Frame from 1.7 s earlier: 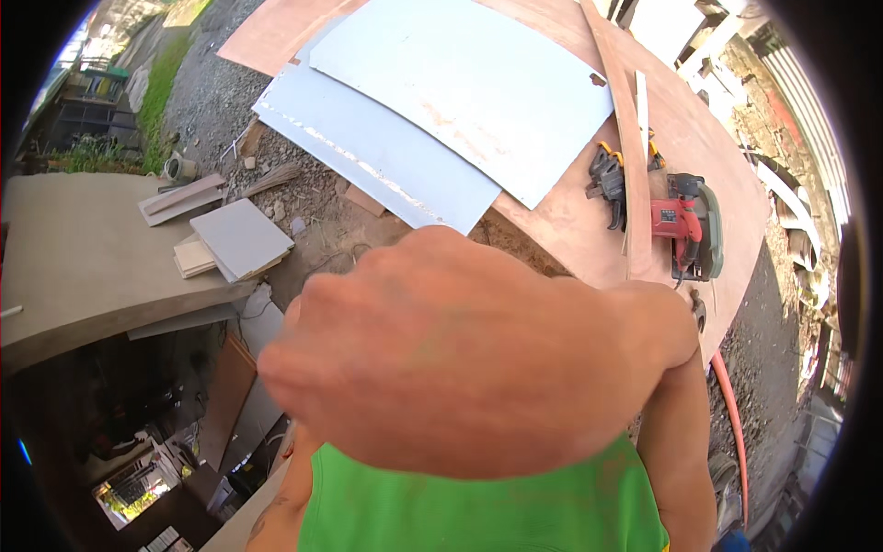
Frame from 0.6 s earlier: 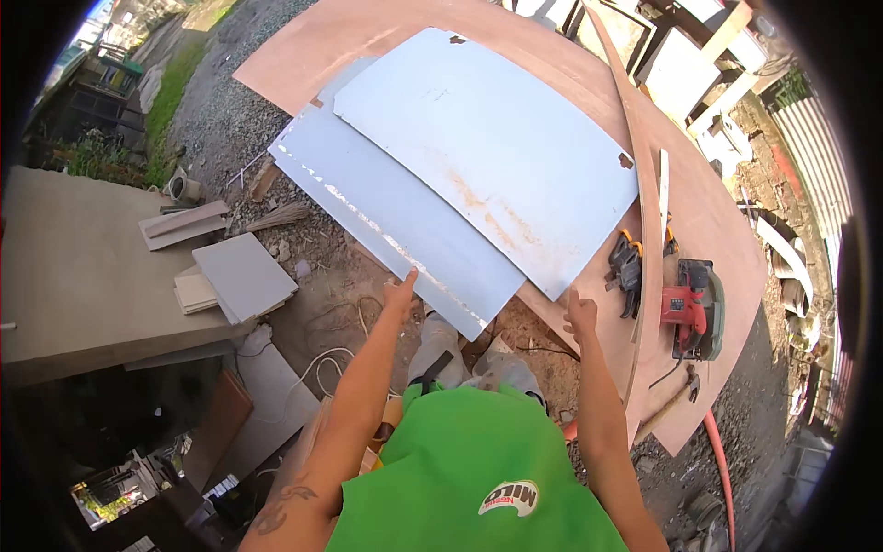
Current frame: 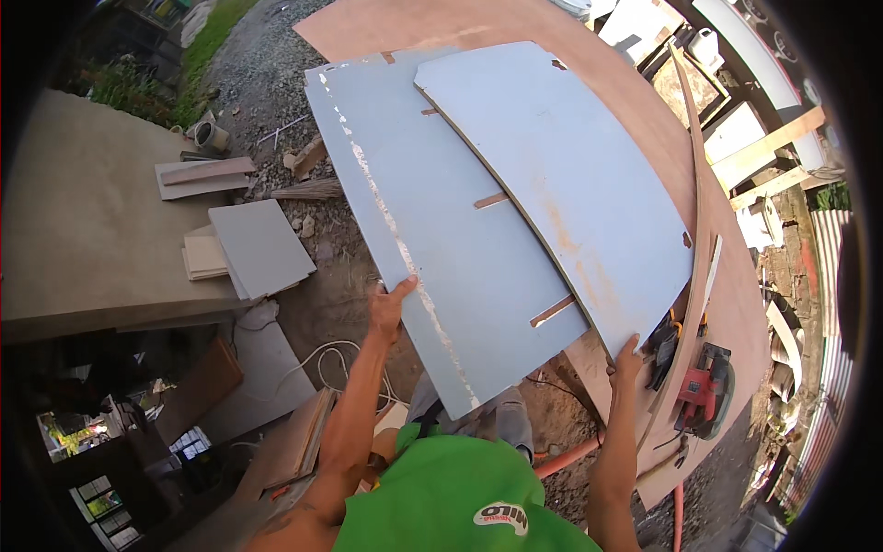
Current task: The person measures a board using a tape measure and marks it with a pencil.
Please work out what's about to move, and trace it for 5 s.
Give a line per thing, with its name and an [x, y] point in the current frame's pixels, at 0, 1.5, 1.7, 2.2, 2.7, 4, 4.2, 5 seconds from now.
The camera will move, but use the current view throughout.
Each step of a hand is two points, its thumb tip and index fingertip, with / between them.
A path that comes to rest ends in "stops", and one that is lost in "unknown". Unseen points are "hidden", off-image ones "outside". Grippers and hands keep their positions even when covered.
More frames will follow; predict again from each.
large blue board with brown stripes: [448, 235] [353, 241] [461, 237] [559, 245] [526, 237] [538, 212] [541, 220] [541, 220]
smaller pale blue board with chipped corners: [573, 179] [634, 166] stops
left hand: [411, 278]/[412, 277] [104, 142]/[70, 99] [250, 38]/outside [571, 111]/[558, 89] [503, 164]/[490, 134] [406, 209]/[402, 219] [399, 319]/[394, 320] [411, 446]/[403, 438]
right hand: [637, 332]/[620, 347] [512, 288]/[514, 275] [543, 311]/[530, 307] [618, 379]/[602, 381] [631, 370]/[610, 383] [572, 406]/[574, 414] [546, 451]/[546, 460] [590, 424]/[587, 428]

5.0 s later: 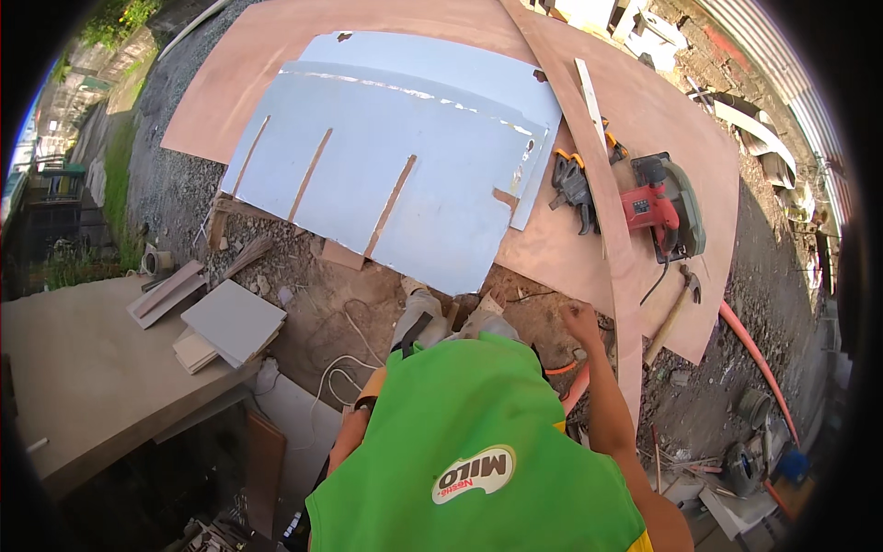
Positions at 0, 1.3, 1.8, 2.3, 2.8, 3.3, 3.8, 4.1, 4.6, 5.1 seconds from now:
tape measure with yellow strap: hidden [359, 402] [381, 302] [460, 316] [459, 313] [450, 315] [453, 310] [462, 311] [456, 311] [452, 275]
left hand: [382, 405]/[376, 403] [353, 414]/[350, 417] [386, 352]/[388, 357] [452, 297]/[465, 298] [467, 304]/[467, 308] [455, 307]/[463, 312] [457, 297]/[462, 301] [467, 298]/[471, 306] [462, 296]/[465, 309] [466, 272]/[455, 272]
right hand: [562, 308]/[564, 314] [423, 287]/[433, 285] [380, 276]/[361, 289] [475, 257]/[460, 240] [472, 235]/[453, 207] [459, 228]/[440, 197] [447, 213]/[426, 191] [381, 183]/[366, 166] [370, 181]/[357, 164] [449, 258]/[445, 259]

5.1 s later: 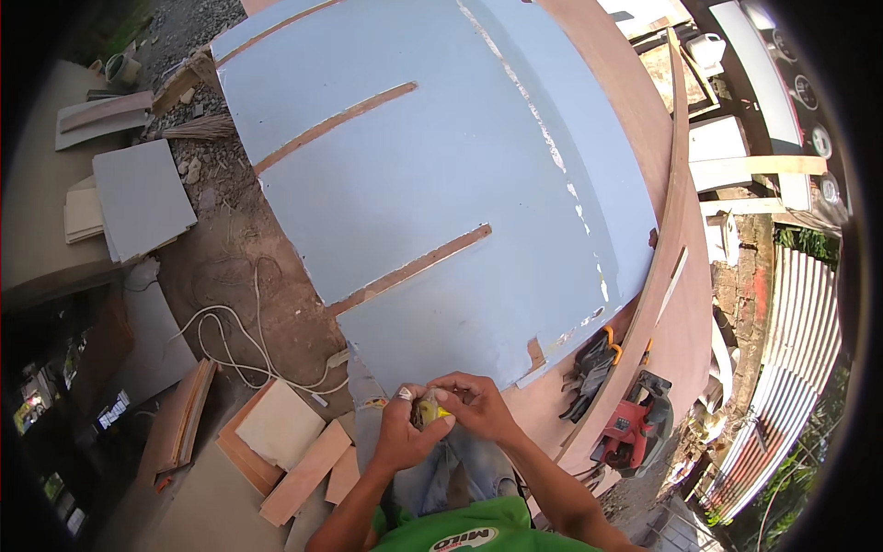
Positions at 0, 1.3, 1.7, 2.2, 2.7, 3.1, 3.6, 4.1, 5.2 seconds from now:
tape measure with yellow strap: [428, 408] [378, 390] [349, 378] [351, 378] stops
red carpenter pencil: hidden hidden hidden hidden hidden [582, 284] [541, 298] stops
left hand: [447, 418]/[430, 398] [395, 392]/[388, 385] [371, 390]/[360, 386] stops
right hand: [441, 393]/[432, 380] [607, 233]/[608, 247] [608, 224]/[607, 241] [647, 226]/[651, 220] [728, 525]/[730, 480] [573, 297]/[561, 255] [519, 296]/[525, 300] [516, 300]/[525, 306] [513, 301]/[523, 307]

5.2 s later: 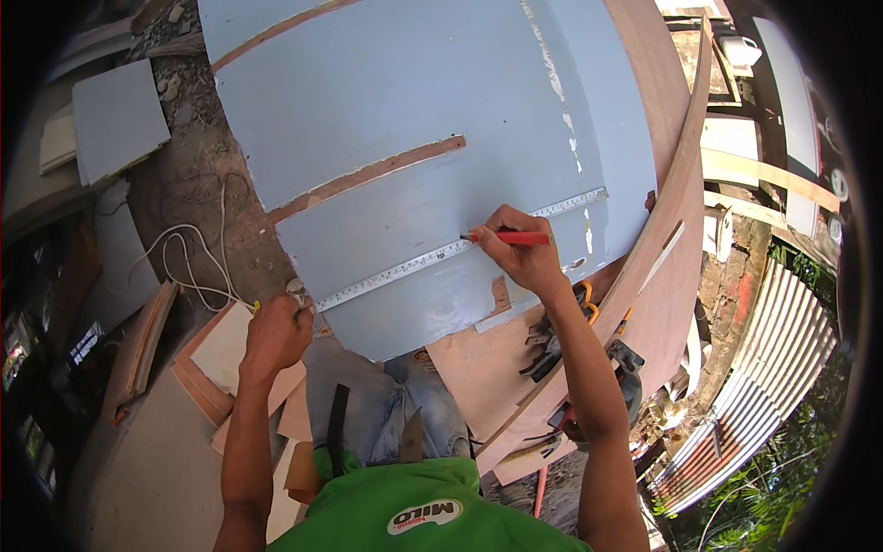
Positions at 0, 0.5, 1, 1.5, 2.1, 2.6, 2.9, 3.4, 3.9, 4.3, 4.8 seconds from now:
tape measure with yellow strap: [298, 295] [300, 294] [304, 297] [247, 212] [187, 5] outside outside stops
red carpenter pencil: [508, 237] [508, 238] [531, 287] [552, 323] [449, 79] outside outside outside outside outside outside
left hand: [309, 311]/[300, 311] [308, 311]/[303, 308] [310, 310]/[304, 310] [249, 211]/[247, 216] [190, 8]/[189, 14] outside/[204, 1] outside/[203, 1] [196, 3]/[195, 7] stops
right hand: [481, 231]/[492, 241] [481, 232]/[494, 242] [508, 267]/[515, 260] [553, 301]/[550, 293] [433, 60]/[433, 54] outside outside outside outside stops

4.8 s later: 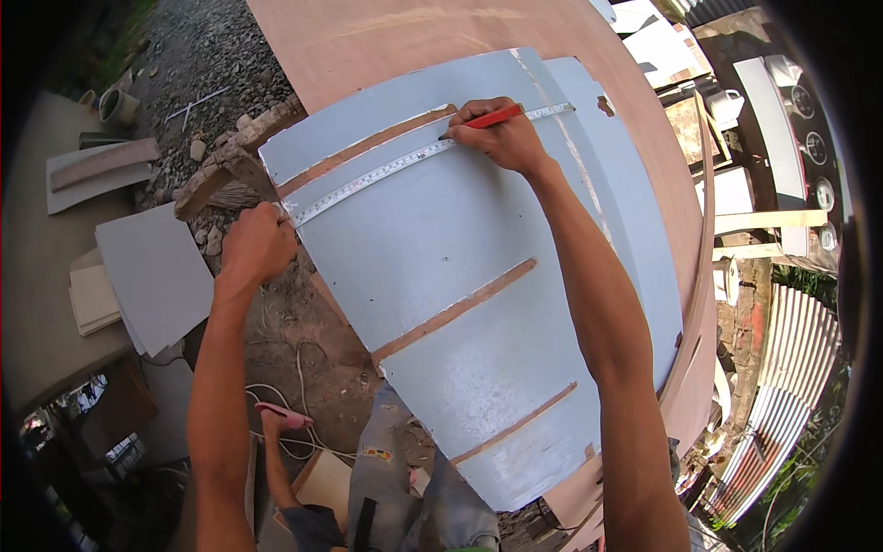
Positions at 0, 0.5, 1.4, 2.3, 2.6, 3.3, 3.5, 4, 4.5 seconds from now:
tape measure with yellow strap: [279, 215] [279, 215] [261, 229] [484, 463] [484, 521] [489, 528] [488, 528] outside outside
red carpenter pencil: [484, 120] [484, 119] [453, 143] hidden hidden [507, 527] [502, 528] outside [523, 519]
left hand: [286, 224]/[274, 230] [287, 224]/[276, 228] [285, 234]/[278, 236] [491, 475]/[482, 461] [509, 523]/[478, 516] [489, 536]/[496, 501] [473, 538]/[485, 508] outside outside
right hand: [458, 133]/[462, 135] [456, 131]/[460, 133] [448, 140]/[449, 136] [636, 370]/[616, 350] [555, 472]/[550, 465] [489, 542]/[486, 518] [475, 547]/[474, 519] outside [525, 528]/[514, 513]

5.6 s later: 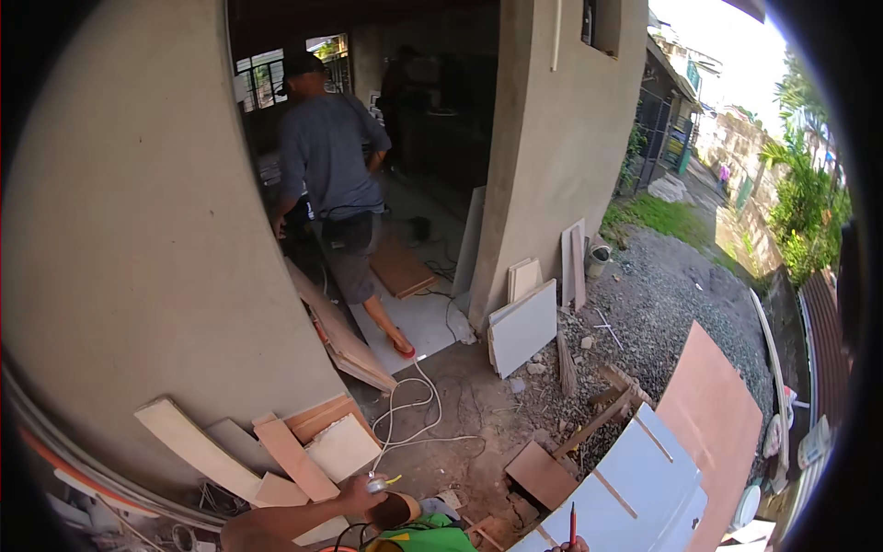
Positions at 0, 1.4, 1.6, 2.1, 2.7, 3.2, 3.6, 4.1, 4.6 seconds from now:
large blue board with brown stripes: [628, 504] [628, 504] [628, 504] [628, 504] [628, 504] [628, 504] [628, 504] [628, 504] [602, 550]
tape measure with yellow strap: [375, 484] [366, 465] [369, 462] [377, 458] [380, 448] [372, 469] [398, 431] hidden hidden
red carpenter pencil: [573, 526] hidden [574, 308] hidden hidden hidden hidden hidden hidden
left hand: [384, 497]/[383, 480] [376, 482]/[366, 470] [377, 477]/[365, 464] [386, 473]/[372, 461] [387, 460]/[374, 451] [382, 480]/[372, 464] [430, 437]/[440, 417] [514, 538]/[503, 529] [536, 505]/[511, 495]
right hand: [577, 541]/[573, 537] [607, 333]/[613, 312] [604, 322]/[611, 306] [666, 322]/[616, 271] [587, 234]/[431, 211] [665, 364]/[626, 348] [535, 542]/[527, 546] outside outside

